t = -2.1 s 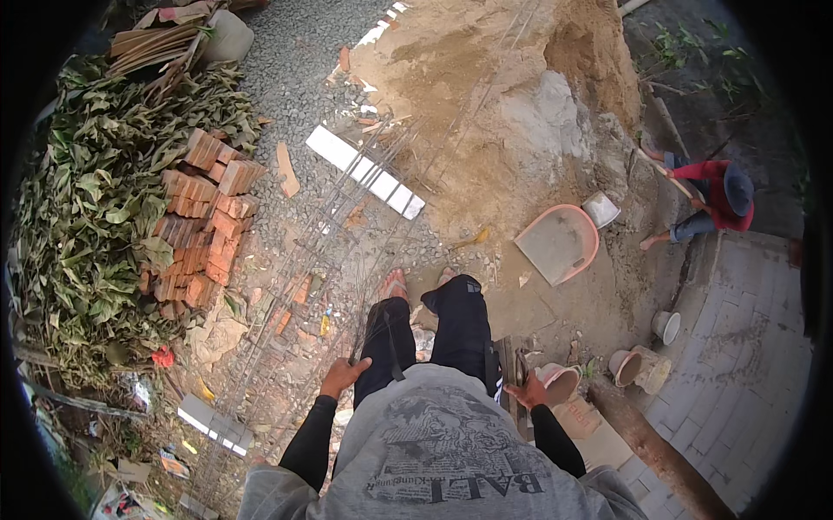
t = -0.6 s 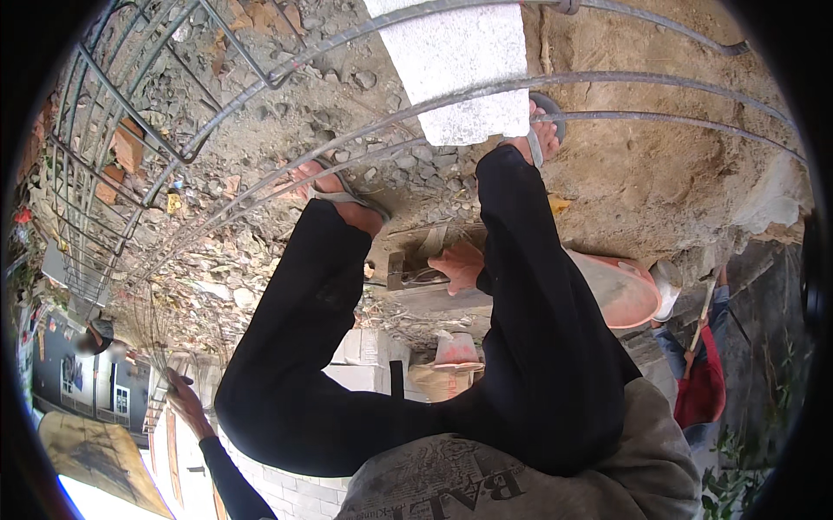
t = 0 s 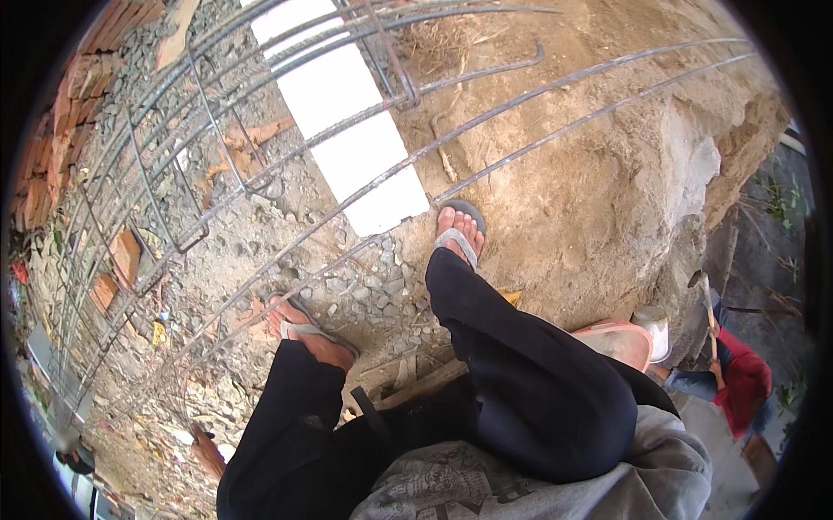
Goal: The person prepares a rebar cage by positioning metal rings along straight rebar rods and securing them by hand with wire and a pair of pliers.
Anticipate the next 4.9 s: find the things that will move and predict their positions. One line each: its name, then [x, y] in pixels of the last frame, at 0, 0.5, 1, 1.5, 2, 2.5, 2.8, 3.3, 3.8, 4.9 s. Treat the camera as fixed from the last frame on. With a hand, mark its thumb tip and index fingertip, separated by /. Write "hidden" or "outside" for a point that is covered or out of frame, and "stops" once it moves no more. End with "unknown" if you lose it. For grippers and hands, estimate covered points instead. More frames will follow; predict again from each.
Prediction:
bundle of thin tie wire: hidden hidden hidden hidden outside outside outside outside [265, 448] [270, 500]
pair of long straight rebar rods: [436, 169] [436, 169] [580, 122] [526, 185] [446, 273] [428, 413] stops
left hand: [217, 379]/[225, 387] [297, 305]/[299, 300] [242, 399]/[240, 394] [238, 423]/[226, 414] [226, 477]/[238, 465] outside outside outside [312, 351]/[302, 357] [285, 386]/[288, 388]
right hand: [445, 213]/[456, 213] [519, 197]/[545, 154] [517, 122]/[511, 96] [505, 123]/[504, 119] [492, 132]/[492, 112] [494, 139]/[487, 96] [496, 153]/[492, 101] [519, 150]/[537, 109] [543, 194]/[565, 154] [638, 122]/[687, 42]

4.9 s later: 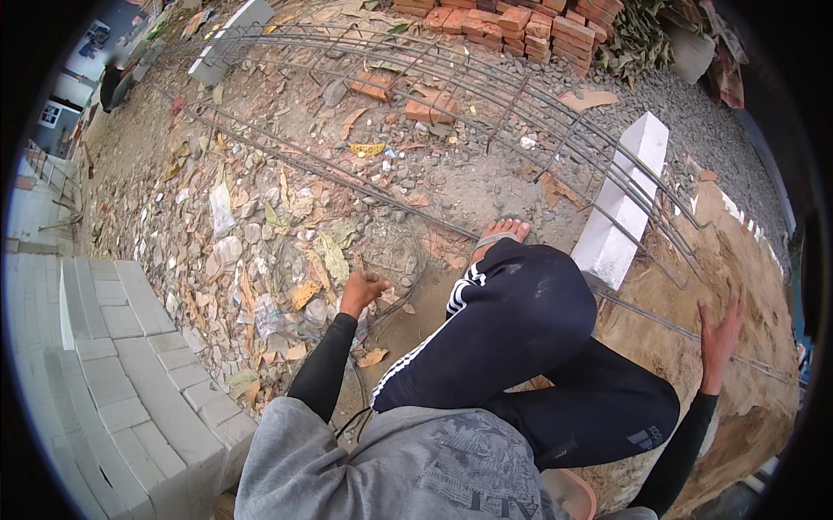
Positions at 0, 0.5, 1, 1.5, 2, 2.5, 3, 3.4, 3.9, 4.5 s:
short strand of tie wire: hidden hidden hidden [598, 91] [722, 277] [739, 296] [683, 242] [611, 246] [593, 252] [597, 254]
left hand: [388, 282]/[382, 287] [362, 276]/[364, 276] [359, 199]/[359, 197] [609, 68]/[606, 73] [692, 271]/[678, 280] [641, 253]/[631, 248] [634, 221]/[622, 198] [596, 216]/[583, 207] [582, 255]/[562, 246] [592, 255]/[570, 247]
right hand: [709, 303]/[734, 282] [629, 258]/[639, 212] [639, 269]/[652, 231] [704, 234]/[706, 148] [788, 266]/[777, 250] [779, 297]/[778, 282] [726, 279]/[721, 277] [610, 276]/[621, 280] [595, 259]/[603, 267] [611, 257]/[596, 271]

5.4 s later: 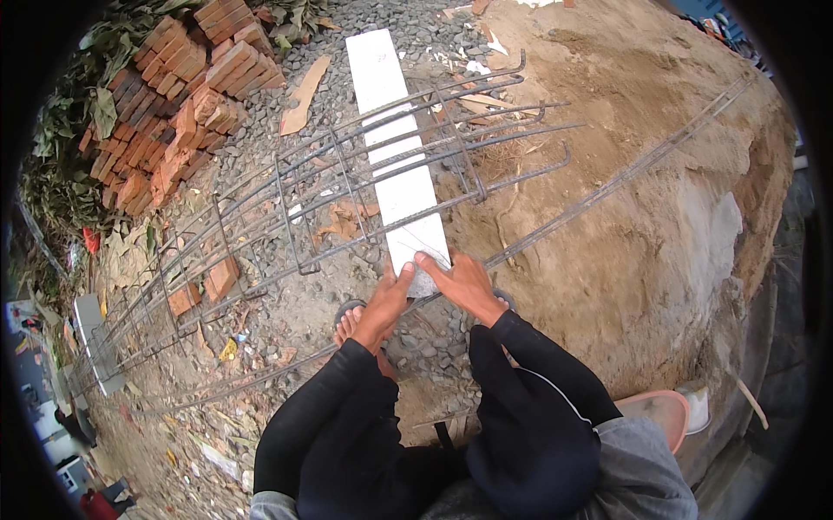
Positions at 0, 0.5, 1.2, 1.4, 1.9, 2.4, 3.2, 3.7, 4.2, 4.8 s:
short strand of tie wire: [419, 243] [457, 265] [479, 220] [478, 197] [455, 205] [462, 206] [478, 199] [471, 188] [461, 186] [462, 187]
left hand: [409, 264]/[402, 252] [428, 267]/[413, 244] [466, 209]/[447, 201] [476, 178]/[463, 188] [454, 184]/[445, 192] [463, 191]/[455, 203] stops
right hand: [420, 261]/[440, 253] [486, 261]/[491, 246] [497, 239]/[498, 233] [488, 211]/[496, 202] [463, 216]/[467, 205] [465, 213]/[466, 206] [498, 215]/[507, 197] [509, 184]/[491, 170] [465, 168]/[465, 167] [474, 171]/[462, 163]

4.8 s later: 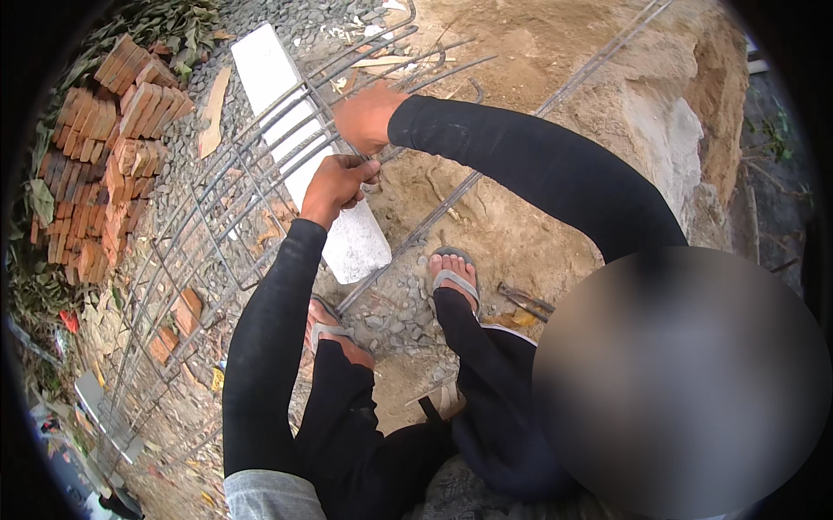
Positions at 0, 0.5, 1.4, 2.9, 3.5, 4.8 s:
short strand of tie wire: [374, 157] [376, 160] [376, 171] [366, 184] [363, 182] [378, 179]
right hand: [381, 138]/[368, 133] [383, 155]/[390, 147] [381, 172]/[383, 182] [386, 219]/[367, 200] [375, 212]/[360, 183] [398, 203]/[403, 201]

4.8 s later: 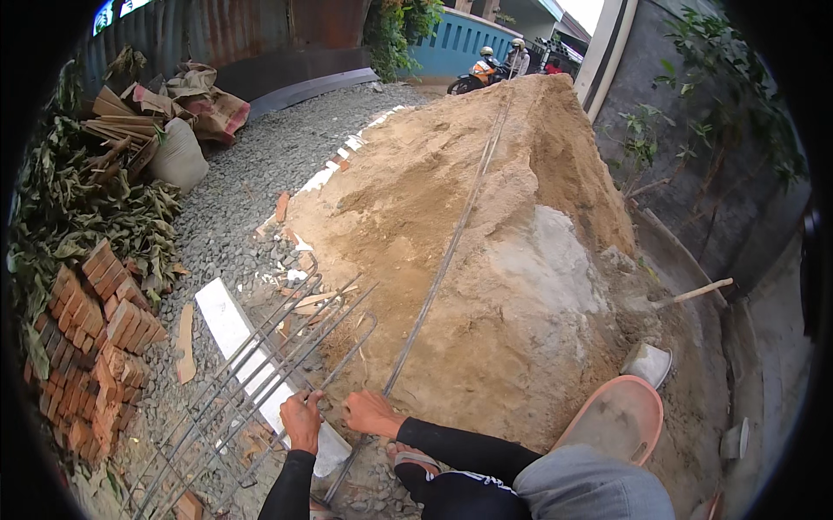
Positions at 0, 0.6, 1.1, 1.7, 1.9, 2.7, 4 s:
short strand of tie wire: [325, 398] [324, 392] [323, 387] [312, 370] [313, 368] hidden hidden
left hand: [316, 395]/[315, 399] [315, 399]/[312, 406] [328, 384]/[323, 392] [329, 380]/[325, 387] [326, 378]/[329, 380] [334, 378]/[333, 379] [339, 353]/[334, 360]
right hand: [345, 412]/[348, 410] [283, 383]/[285, 382] [312, 376]/[312, 372] [291, 363]/[310, 365] [305, 366]/[324, 364] [330, 334]/[316, 341] [338, 358]/[347, 362]

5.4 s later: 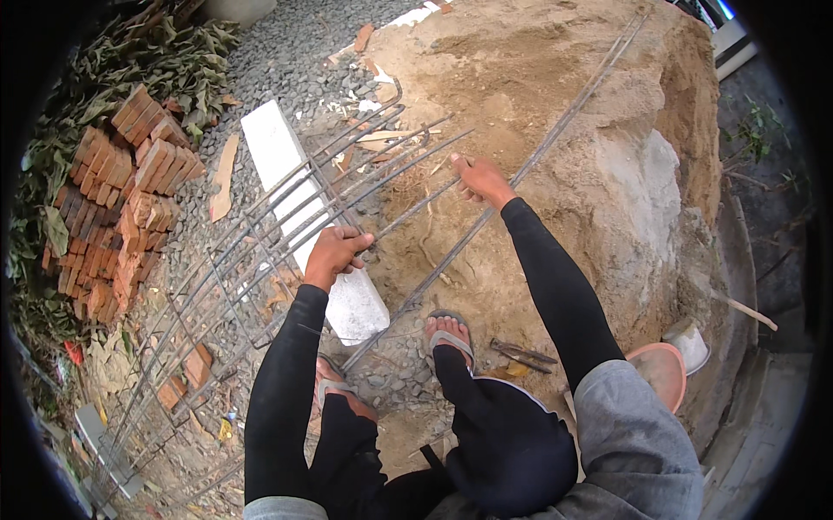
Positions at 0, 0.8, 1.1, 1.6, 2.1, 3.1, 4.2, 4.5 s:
metal pliers: [523, 355] [523, 355] [520, 353] [524, 355] [457, 284] [413, 276] stops
short strand of tie wire: [410, 208] [412, 215] [381, 239] [382, 235] [379, 237] stops
right hand: [456, 152]/[465, 180] [477, 178]/[478, 189] [524, 372]/[534, 346] [535, 374]/[537, 359] [488, 306]/[472, 285] [437, 295]/[420, 284] [434, 294]/[445, 268] [428, 297]/[430, 277]

